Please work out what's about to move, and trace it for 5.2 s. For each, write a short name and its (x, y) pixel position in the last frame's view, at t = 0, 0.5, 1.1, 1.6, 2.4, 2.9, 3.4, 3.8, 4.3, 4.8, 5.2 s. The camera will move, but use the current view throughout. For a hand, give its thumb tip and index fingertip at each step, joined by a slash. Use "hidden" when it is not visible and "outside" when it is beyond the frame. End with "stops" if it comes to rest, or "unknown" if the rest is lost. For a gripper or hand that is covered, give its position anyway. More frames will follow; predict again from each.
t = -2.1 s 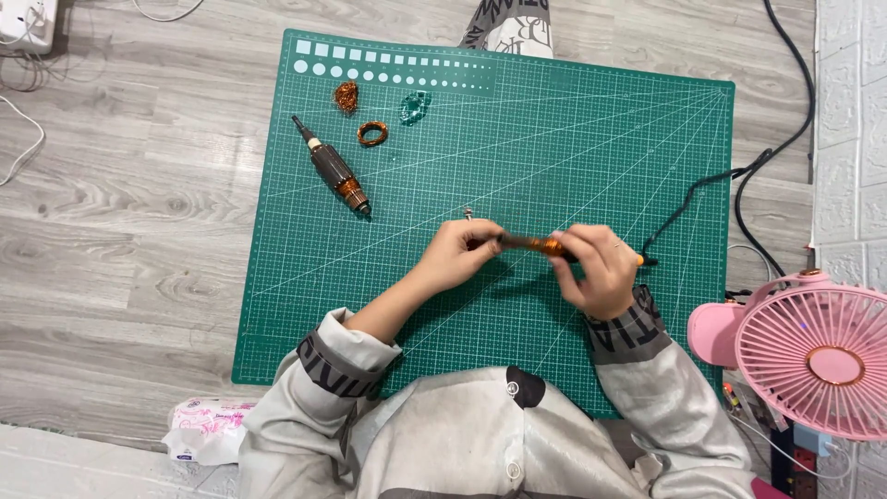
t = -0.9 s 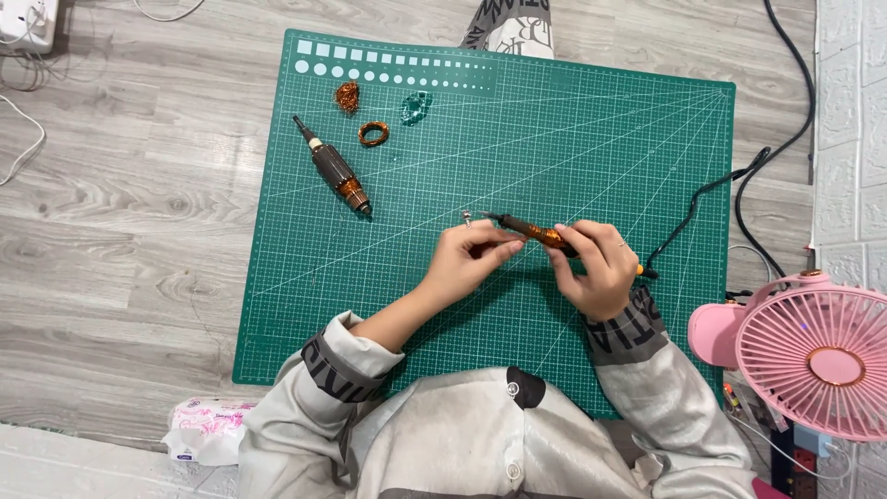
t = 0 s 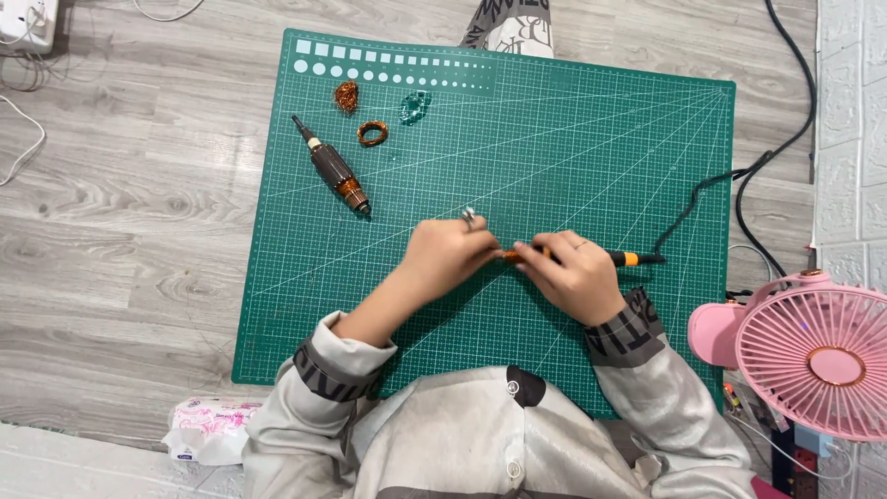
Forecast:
black and orange soldering iron wound with copper wire: (552, 256) (560, 240) (543, 255) (560, 234) (551, 248) (564, 230) (566, 230) (562, 233) (554, 251) (544, 256) (559, 239)
left hand: (494, 250)/(486, 249) (520, 252)/(522, 246) (479, 259)/(482, 257) (509, 243)/(503, 243) (486, 255)/(490, 255) (508, 248)/(509, 230) (517, 248)/(519, 246) (520, 257)/(526, 252) (499, 254)/(502, 254) (487, 250)/(477, 244) (504, 242)/(504, 240)
right hand: (521, 256)/(519, 245) (547, 241)/(556, 219) (527, 251)/(520, 247) (543, 234)/(538, 218) (533, 248)/(526, 238) (546, 229)/(546, 215) (551, 228)/(552, 212) (548, 233)/(546, 217) (539, 252)/(535, 238) (518, 260)/(517, 248) (540, 237)/(540, 221)

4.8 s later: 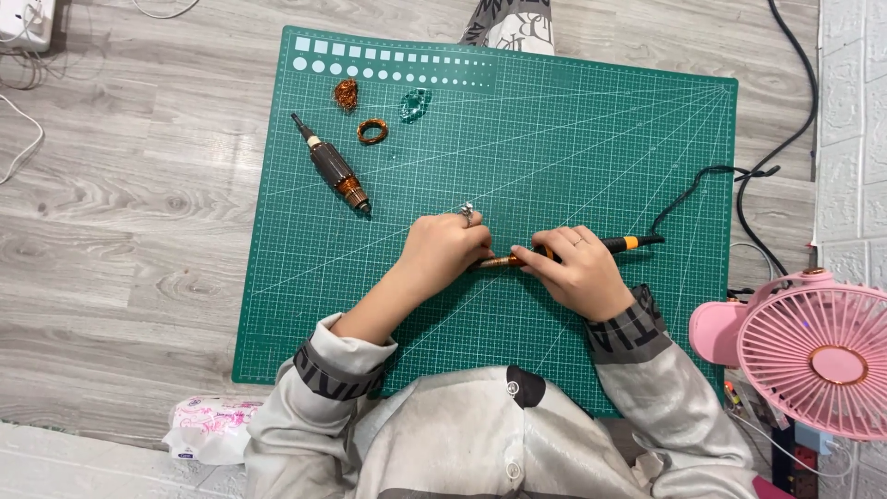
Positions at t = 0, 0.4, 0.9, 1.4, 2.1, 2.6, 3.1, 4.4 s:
black and orange soldering iron wound with copper wire: (546, 255) (561, 239) (565, 236) (548, 258) (560, 233) (564, 232) (548, 254) (570, 235)
left hand: (488, 249)/(478, 243) (506, 241)/(506, 239) (511, 235)/(514, 233) (482, 245)/(483, 240) (497, 238)/(492, 239) (510, 251)/(506, 253) (491, 251)/(490, 254) (517, 236)/(517, 248)
right hand: (520, 259)/(519, 247) (542, 237)/(542, 220) (553, 236)/(556, 216) (533, 259)/(527, 244) (545, 232)/(545, 215) (552, 231)/(555, 214) (528, 256)/(523, 245) (556, 233)/(561, 215)

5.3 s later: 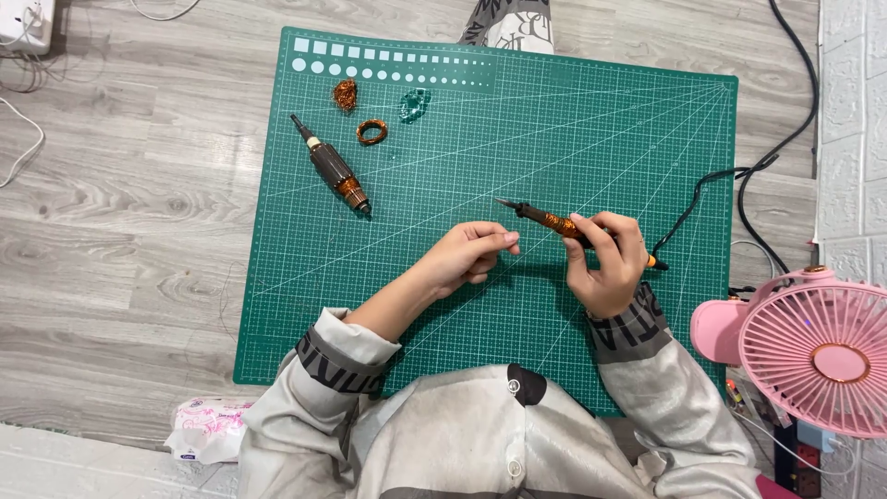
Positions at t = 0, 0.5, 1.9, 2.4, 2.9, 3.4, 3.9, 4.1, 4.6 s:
black and orange soldering iron wound with copper wire: (575, 231) (575, 231) (571, 231) (561, 241) (544, 263) (552, 248) stops
left hand: (513, 236)/(512, 252) (511, 237)/(513, 251) (517, 241)/(519, 235) (510, 234)/(511, 228) (481, 258)/(479, 249) (502, 232)/(495, 238) (501, 229)/(515, 223) (503, 232)/(516, 229) (501, 234)/(514, 232)
right hand: (565, 232)/(571, 211) (566, 229)/(573, 211) (557, 230)/(560, 212) (548, 241)/(550, 221) (521, 265)/(519, 253) (531, 245)/(529, 232) (541, 240)/(540, 225) stops

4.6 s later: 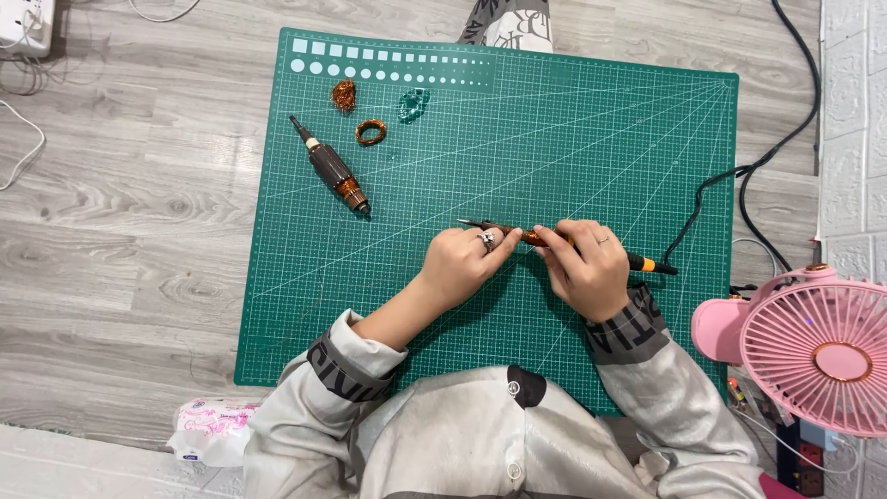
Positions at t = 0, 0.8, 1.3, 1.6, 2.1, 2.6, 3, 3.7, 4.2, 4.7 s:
black and orange soldering iron wound with copper wire: (559, 244) (558, 241) (542, 260) (540, 262) (590, 222) (551, 251) (538, 263) (602, 228) (619, 217) (604, 223)
left hand: (501, 233)/(515, 230) (510, 228)/(517, 226) (483, 223)/(491, 224) (483, 229)/(489, 224) (515, 246)/(521, 249) (503, 231)/(510, 228) (484, 212)/(490, 213) (484, 205)/(494, 211) (529, 281)/(535, 287) (527, 282)/(535, 282)
right hand: (541, 239)/(539, 226) (542, 237)/(542, 223) (515, 260)/(512, 252) (522, 264)/(518, 248) (580, 223)/(584, 201) (522, 246)/(519, 237) (516, 265)/(512, 253) (591, 234)/(599, 208) (608, 217)/(618, 194) (596, 226)/(598, 199)

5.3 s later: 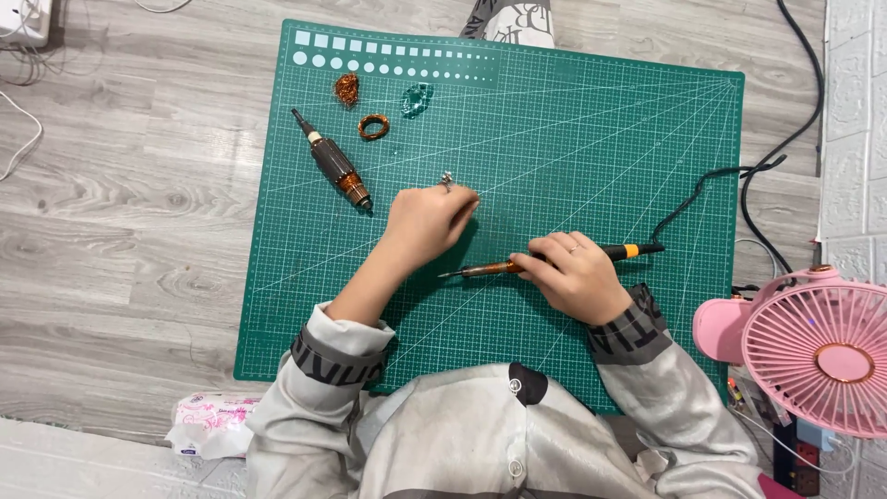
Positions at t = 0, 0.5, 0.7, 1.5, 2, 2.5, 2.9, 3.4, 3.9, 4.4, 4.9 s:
black and orange soldering iron wound with copper wire: (546, 262) (575, 230) (584, 225) (590, 241) (549, 261) (568, 236) (578, 238) (550, 267) (556, 251) (572, 235) (563, 250)
left hand: (466, 204)/(469, 200) (508, 241)/(524, 241) (515, 246)/(525, 249) (516, 243)/(519, 248) (494, 241)/(496, 239) (519, 249)/(516, 246) (523, 250)/(524, 257) (496, 262)/(496, 259) (504, 239)/(500, 236) (517, 248)/(518, 244) (505, 248)/(519, 239)
right hand: (516, 262)/(514, 253) (556, 229)/(558, 212) (567, 222)/(570, 207) (580, 246)/(581, 218) (524, 262)/(521, 251) (552, 235)/(555, 217) (565, 241)/(570, 218) (533, 269)/(531, 253) (534, 251)/(534, 234) (560, 235)/(563, 217) (551, 252)/(553, 232)

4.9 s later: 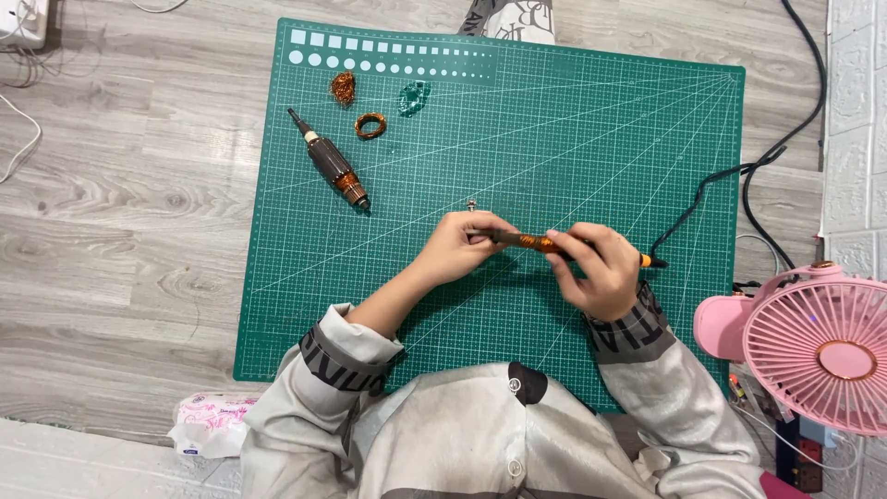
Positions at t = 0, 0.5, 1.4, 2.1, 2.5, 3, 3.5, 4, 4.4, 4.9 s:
black and orange soldering iron wound with copper wire: (560, 247) (545, 261) (572, 231) (550, 261) (557, 247) (570, 230) (560, 242) (553, 262) (561, 241) (569, 233)
left hand: (503, 245)/(517, 236) (483, 251)/(479, 245) (516, 238)/(516, 242) (486, 247)/(484, 239) (507, 250)/(503, 246) (518, 239)/(523, 242) (507, 230)/(511, 230) (488, 254)/(479, 246) (504, 237)/(490, 235) (514, 240)/(517, 239)
right hand: (548, 249)/(550, 229) (521, 264)/(520, 250) (560, 229)/(564, 212) (530, 262)/(528, 248) (531, 248)/(533, 232) (558, 227)/(562, 211) (552, 243)/(552, 225) (533, 269)/(533, 253) (542, 244)/(546, 224) (553, 233)/(558, 214)

